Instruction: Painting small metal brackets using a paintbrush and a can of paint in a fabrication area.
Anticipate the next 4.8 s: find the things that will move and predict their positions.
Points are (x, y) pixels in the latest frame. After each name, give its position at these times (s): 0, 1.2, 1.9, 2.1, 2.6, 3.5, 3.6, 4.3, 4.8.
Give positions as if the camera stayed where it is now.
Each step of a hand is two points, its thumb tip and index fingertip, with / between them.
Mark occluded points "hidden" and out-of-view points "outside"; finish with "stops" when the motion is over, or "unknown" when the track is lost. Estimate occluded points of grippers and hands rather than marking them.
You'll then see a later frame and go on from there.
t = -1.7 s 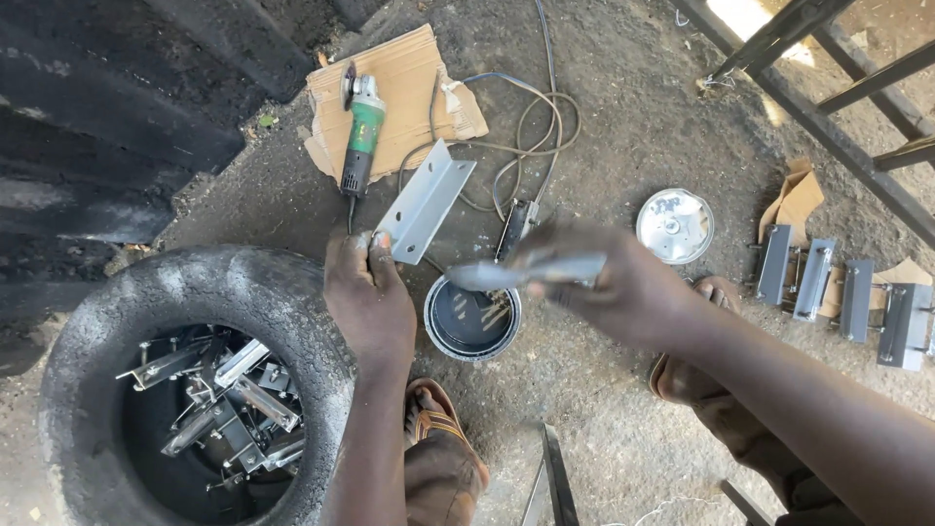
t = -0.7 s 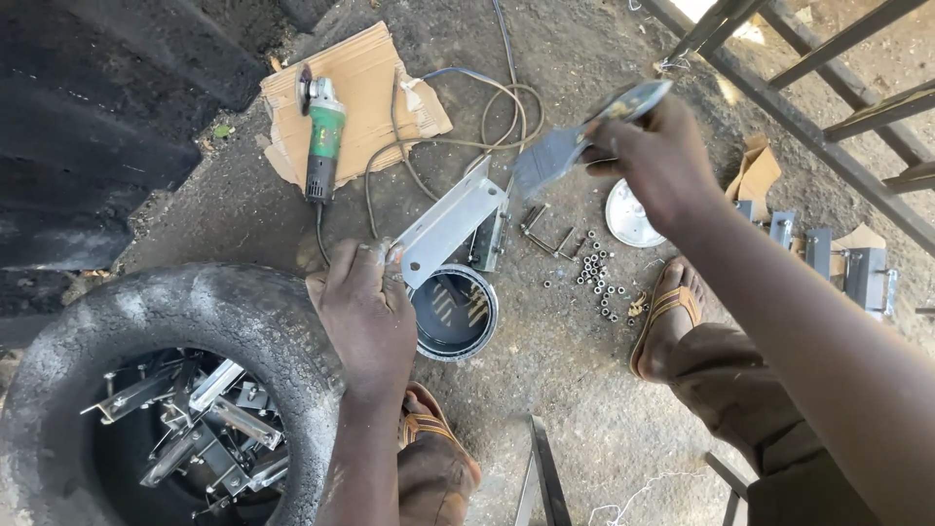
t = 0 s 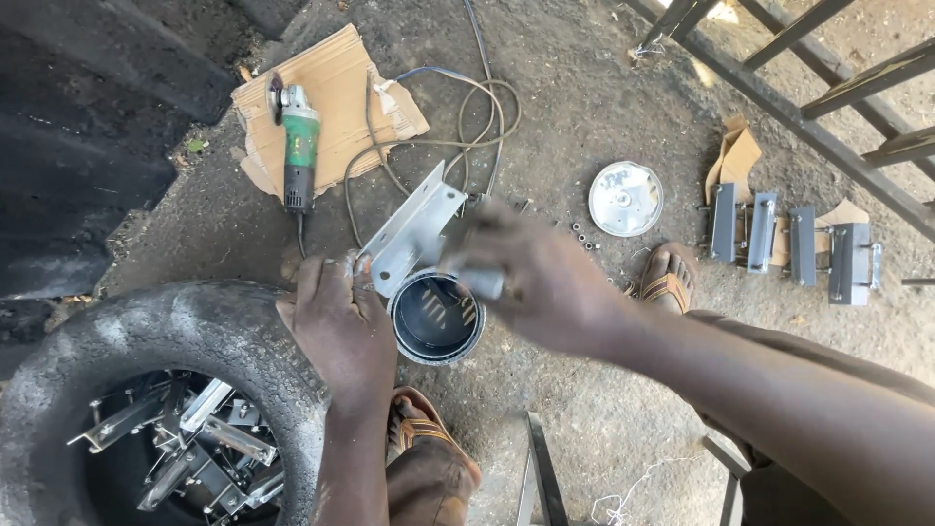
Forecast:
paintbrush coated in grey paint: (465, 269) (635, 213) stops
grey angle bracket with holes: (413, 228) (413, 250) (425, 251) (418, 249) (342, 195) (372, 176) (370, 176) (439, 174) (502, 235)
metal strap with two long bolts: (530, 230) (530, 230) (520, 227) (524, 218) (547, 140) (471, 143) (467, 142) (466, 177) (487, 214)
left hand: (362, 265)/(356, 255) (367, 279)/(376, 282) (401, 319)/(405, 320) (406, 324)/(411, 322) (399, 270)/(392, 277) (423, 271)/(419, 282) (421, 270)/(418, 282) (448, 266)/(456, 263) (455, 277)/(444, 264)
right hand: (480, 276)/(450, 272) (607, 234)/(601, 232) (531, 248)/(530, 249) (540, 233)/(536, 233) (573, 143)/(558, 130) (504, 167)/(498, 160) (501, 171)/(496, 162) (481, 206)/(471, 202) (535, 157)/(536, 143)

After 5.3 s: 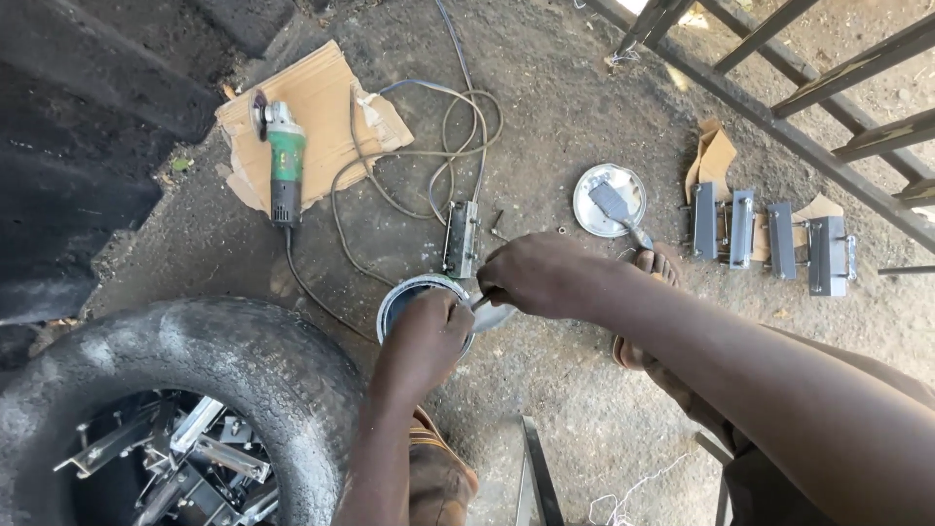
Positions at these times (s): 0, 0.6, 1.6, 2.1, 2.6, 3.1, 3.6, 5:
paintbrush coated in grey paint: (621, 213) (621, 213) (621, 213) (621, 213) (614, 215) (623, 165) (455, 268) (451, 269)
grey angle bracket with holes: (489, 313) (460, 208) (459, 238) (428, 273) (405, 305) (390, 294) (362, 311) (358, 306)
metal strap with two long bolts: (479, 301) (471, 232) (465, 281) (423, 283) (401, 311) hidden hidden hidden
left hand: (461, 305)/(456, 331) (468, 263)/(482, 286) (454, 247)/(469, 293) (445, 282)/(410, 317) (429, 309)/(374, 335) (400, 302)/(354, 323) (376, 301)/(335, 324) (380, 294)/(326, 321)
right hand: (494, 297)/(493, 290) (483, 219)/(466, 230) (460, 266)/(457, 276) (598, 159)/(608, 162) (624, 246)/(656, 227) (626, 137)/(641, 135) (469, 226)/(479, 212) (452, 261)/(467, 238)

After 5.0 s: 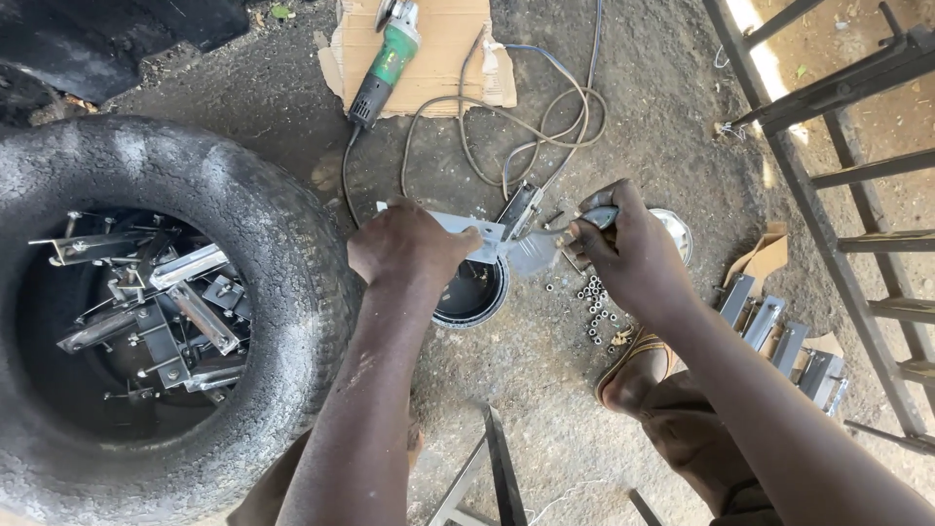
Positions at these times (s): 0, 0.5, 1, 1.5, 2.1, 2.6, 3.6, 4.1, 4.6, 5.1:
paintbrush coated in grey paint: (558, 238) (463, 263) (476, 259) (486, 294) (578, 234) (566, 233) (555, 223) (549, 243) (568, 241) (572, 229)
grey angle bracket with holes: (446, 231) (414, 216) (424, 218) (435, 222) (460, 234) (457, 232) (463, 236) (457, 243) (464, 239) (464, 227)
left hand: (476, 229)/(404, 230) (445, 212)/(375, 225) (447, 218)/(378, 224) (463, 218)/(394, 220) (490, 233)/(416, 228) (494, 237)/(420, 233) (506, 244)/(423, 239) (491, 250)/(417, 241) (498, 243)/(417, 226) (505, 236)/(419, 217)
right hand: (565, 230)/(584, 217) (466, 267)/(468, 259) (482, 266)/(490, 249) (503, 290)/(500, 277) (603, 211)/(604, 209) (592, 217)/(592, 216) (565, 229)/(573, 224) (557, 241)/(566, 231) (580, 228)/(587, 226) (586, 219)/(594, 217)

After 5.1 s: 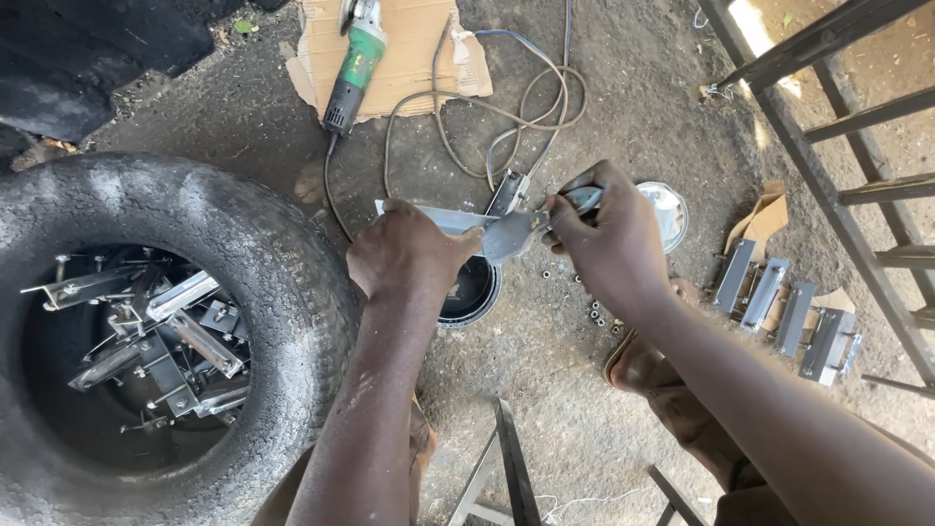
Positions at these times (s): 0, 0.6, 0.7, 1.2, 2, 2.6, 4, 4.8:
paintbrush coated in grey paint: (541, 221) (627, 137) (616, 156) (636, 142) (647, 126) (668, 102) (627, 129) (637, 120)
grey angle bracket with holes: (441, 226) (450, 182) (448, 180) (457, 190) (469, 193) (467, 199) (470, 188) (467, 182)
metal strap with two long bolts: hidden (435, 205) (440, 206) (454, 215) (468, 217) (466, 215) (470, 216) (464, 207)
left hand: (484, 232)/(396, 221) (427, 168)/(406, 226) (429, 165)/(421, 225) (415, 179)/(425, 235) (430, 181)/(444, 240) (429, 188)/(443, 243) (435, 180)/(446, 238) (427, 177)/(453, 234)
right hand: (558, 207)/(568, 204) (671, 104)/(650, 121) (670, 109)/(647, 131) (690, 85)/(649, 115) (711, 74)/(660, 94) (736, 55)/(675, 79) (683, 82)/(641, 102) (669, 92)/(652, 120)

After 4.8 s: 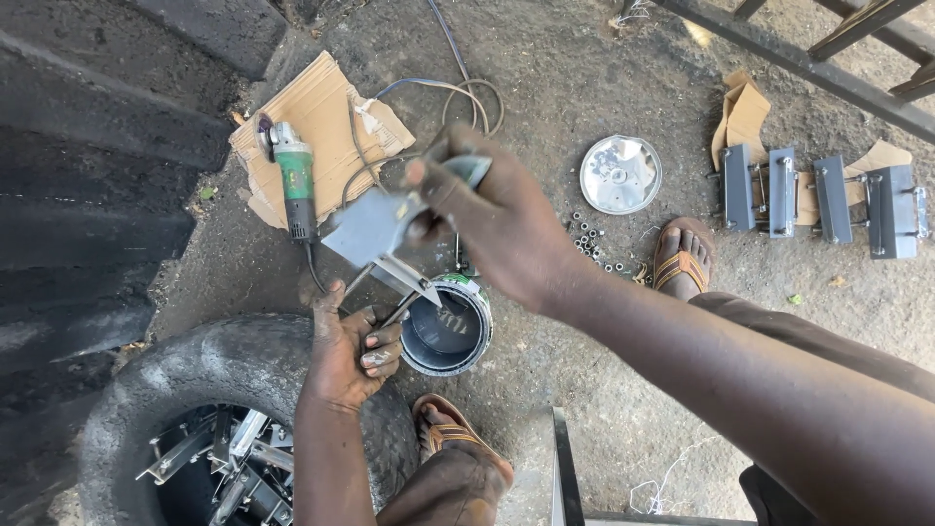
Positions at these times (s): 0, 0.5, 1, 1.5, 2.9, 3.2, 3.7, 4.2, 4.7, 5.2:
paintbrush coated in grey paint: (406, 206) (446, 190) (462, 164) (456, 168) (442, 193) (455, 160) (417, 189) (441, 228) (467, 195) (581, 125)
grey angle bracket with holes: (380, 264) (384, 262) (405, 276) (408, 275) (396, 263) (375, 260) (368, 257) (315, 254) (381, 272) (393, 280)
metal strap with two long bolts: (387, 286) (391, 286) (405, 295) (407, 298) (402, 291) (389, 281) (381, 276) (331, 261) (374, 300) (393, 305)
left hand: (340, 280)/(390, 313) (349, 288)/(381, 315) (369, 295)/(393, 289) (372, 297)/(381, 301) (362, 284)/(396, 295) (337, 284)/(375, 310) (331, 276)/(371, 314) (271, 286)/(354, 297) (353, 284)/(361, 319) (359, 290)/(377, 305)
right hand: (419, 170)/(423, 196) (449, 142)/(447, 173) (465, 89)/(467, 133) (466, 92)/(470, 123) (445, 136)/(444, 174) (475, 92)/(476, 122) (443, 134)/(445, 157) (454, 187)/(451, 197) (450, 189)/(456, 212) (574, 52)/(563, 92)

